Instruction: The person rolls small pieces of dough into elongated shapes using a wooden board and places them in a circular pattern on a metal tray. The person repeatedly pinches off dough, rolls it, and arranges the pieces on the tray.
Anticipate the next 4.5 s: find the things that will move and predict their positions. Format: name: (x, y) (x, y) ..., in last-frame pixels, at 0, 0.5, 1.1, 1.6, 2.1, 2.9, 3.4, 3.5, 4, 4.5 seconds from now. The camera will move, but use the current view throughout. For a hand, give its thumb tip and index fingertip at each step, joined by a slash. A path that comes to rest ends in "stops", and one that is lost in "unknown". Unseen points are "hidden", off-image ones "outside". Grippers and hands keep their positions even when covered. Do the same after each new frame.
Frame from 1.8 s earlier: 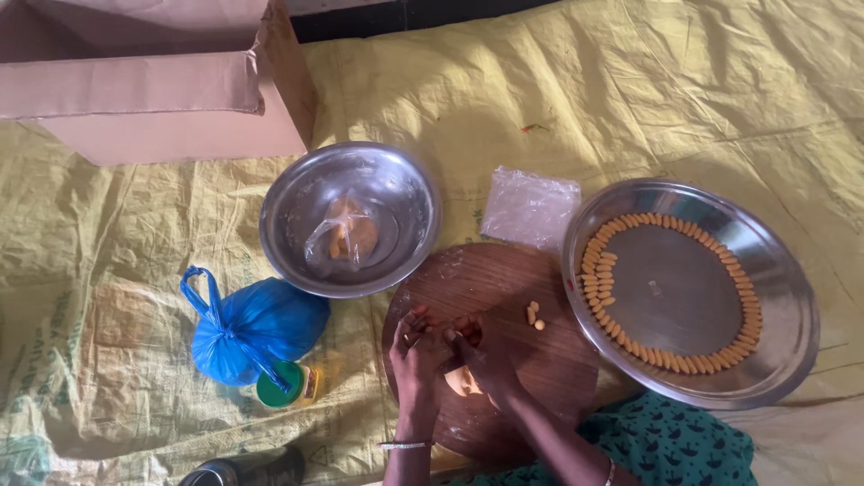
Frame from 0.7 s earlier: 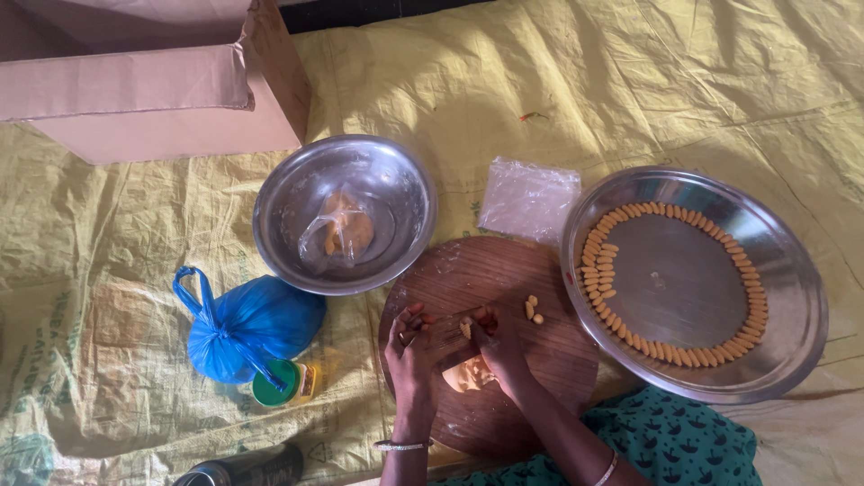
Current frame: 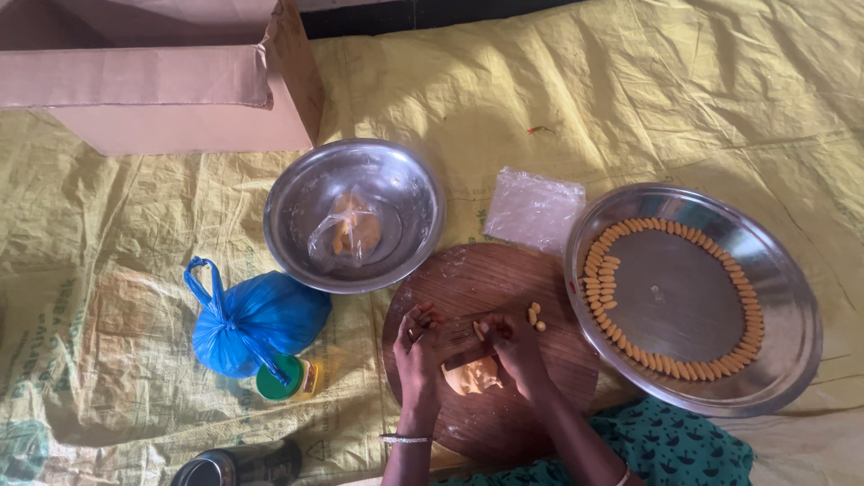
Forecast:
small elongated dough piece: (478, 329) (484, 327) (516, 306) stops
small elongated dough piece: (536, 308) (536, 308) (526, 315) hidden hidden (471, 339) (474, 335) (475, 336) (478, 337) (511, 315)
right hand: (488, 326)/(484, 329) (488, 322)/(491, 319) (535, 309)/(528, 297) (452, 345)/(452, 340) (457, 335)/(463, 336) (474, 329)/(480, 329) (480, 329)/(484, 329) (484, 327)/(485, 328) (483, 329)/(484, 331) (547, 328)/(544, 318)

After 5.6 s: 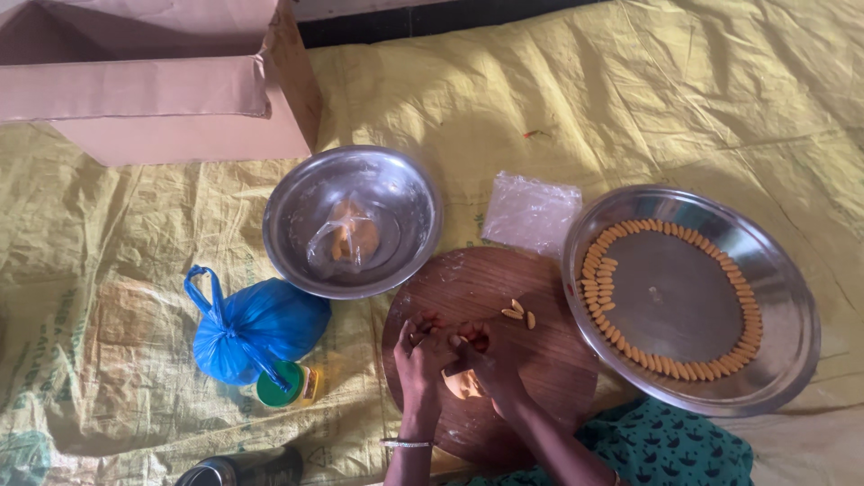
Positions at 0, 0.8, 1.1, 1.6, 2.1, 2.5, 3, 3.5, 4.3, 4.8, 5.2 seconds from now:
ridged wooden shaping block: (450, 350) (451, 349) (454, 349) (455, 348) (454, 348) (452, 347) (454, 348) (444, 342) (425, 334) (434, 341) (434, 341)
small elongated dough piece: hidden (470, 339) (475, 336) (478, 336) (475, 335) (479, 332) (486, 332) (497, 329) (550, 339) (618, 310) (652, 300)
left hand: (431, 337)/(429, 315) (434, 333)/(432, 314) (435, 331)/(433, 314) (437, 333)/(434, 315) (431, 332)/(431, 315) (430, 329)/(433, 314) (432, 334)/(433, 316) (408, 338)/(417, 319) (395, 353)/(373, 343) (620, 436)/(613, 379) (610, 392)/(607, 365)
right hand: (456, 340)/(460, 337) (473, 329)/(480, 329) (478, 330)/(488, 327) (486, 328)/(486, 331) (470, 331)/(477, 332) (479, 325)/(483, 328) (490, 326)/(485, 329) (502, 316)/(488, 317) (561, 338)/(539, 317) (630, 315)/(613, 303) (669, 306)/(651, 290)

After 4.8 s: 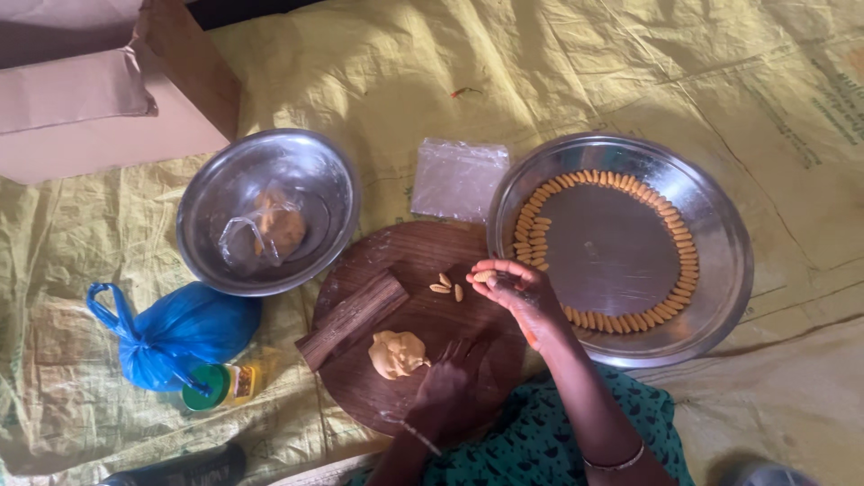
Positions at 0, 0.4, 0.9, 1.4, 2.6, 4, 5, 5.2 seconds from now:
small elongated dough piece: (458, 292) (458, 292) (458, 292) (458, 292) (455, 289) (547, 283) (523, 229) (523, 229)
small elongated dough piece: (483, 275) (510, 264) (552, 268) (544, 277) (523, 222) stops
left hand: (493, 395)/(485, 343) (502, 352)/(499, 327) (497, 357)/(494, 335) (493, 354)/(490, 334) (486, 355)/(483, 329) stops
right hand: (487, 280)/(477, 269) (521, 267)/(511, 252) (552, 266)/(549, 257) (546, 273)/(542, 267) (436, 287)/(448, 272) (549, 279)/(539, 270) (562, 269)/(552, 259) (647, 255)/(656, 234)

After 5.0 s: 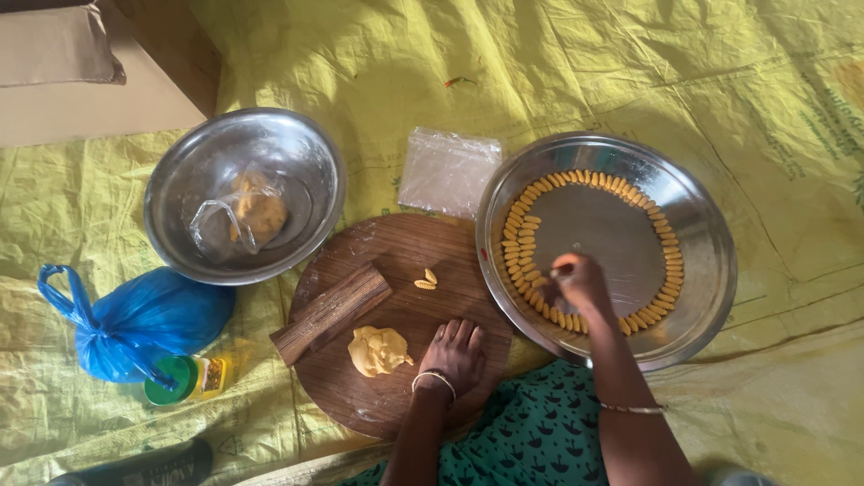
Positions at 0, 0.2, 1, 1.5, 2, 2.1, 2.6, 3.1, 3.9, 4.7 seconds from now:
small elongated dough piece: (431, 275) (431, 275) (431, 275) (426, 271) (436, 258) (438, 263) (445, 251) (443, 263) (531, 231) (522, 231)
right hand: (561, 272)/(551, 261) (648, 263)/(658, 242) (661, 333)/(679, 332) (423, 258)/(420, 250) (435, 254)/(430, 244) (439, 260)/(435, 251) (455, 250)/(442, 231) (440, 253)/(438, 243) (530, 230)/(529, 220) (522, 230)/(514, 218)

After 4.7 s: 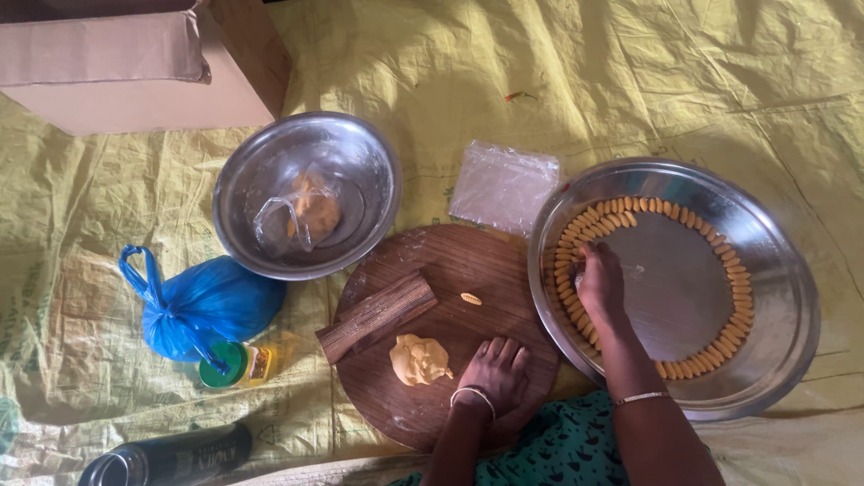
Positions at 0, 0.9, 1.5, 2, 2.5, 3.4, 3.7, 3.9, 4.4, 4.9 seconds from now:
unwrapped lump of orange dough: (420, 359) (420, 359) (420, 359) (420, 359) (420, 359) (420, 359) (411, 363) (413, 362) (424, 349) (436, 367)
small elongated dough piece: (471, 298) (486, 272) (580, 269) (577, 269) (566, 273) stops
left hand: (524, 377)/(522, 349) (515, 378)/(516, 354) (521, 374)/(521, 351) (521, 375)/(520, 349) (523, 375)/(522, 351) (472, 426)/(466, 412) (383, 392)/(382, 352) (402, 383)/(390, 338) (394, 367)/(398, 334) (419, 382)/(412, 345)
right hand: (588, 259)/(579, 246) (485, 271)/(477, 255) (587, 265)/(586, 255) (581, 261)/(585, 255) (589, 255)/(592, 250) (438, 385)/(441, 350) (387, 430)/(397, 360) (383, 411)/(387, 353) (412, 372)/(402, 336) (420, 387)/(418, 353)

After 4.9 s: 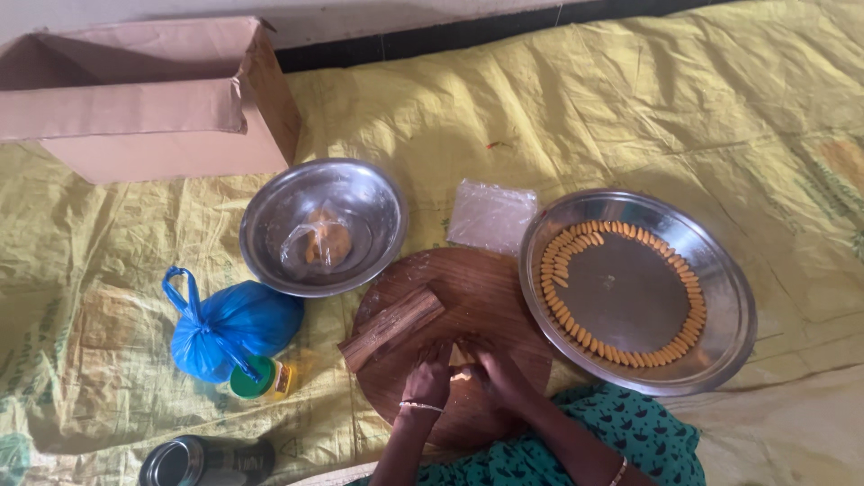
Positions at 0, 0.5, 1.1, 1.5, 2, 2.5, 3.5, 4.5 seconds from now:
unwrapped lump of orange dough: (456, 366) (451, 345) (455, 342) (449, 343) (445, 346) (458, 364) (463, 377) (441, 354)
left hand: (454, 363)/(447, 331) (451, 321)/(447, 304) (459, 359)/(450, 326) (455, 328)/(454, 304) (456, 338)/(451, 304) (456, 370)/(454, 339) (460, 377)/(459, 342) (471, 341)/(470, 318)
right hand: (459, 362)/(454, 334) (448, 322)/(438, 294) (471, 353)/(458, 325) (461, 321)/(444, 289) (460, 324)/(444, 292) (464, 359)/(463, 328) (478, 390)/(461, 357) (469, 334)/(469, 311)

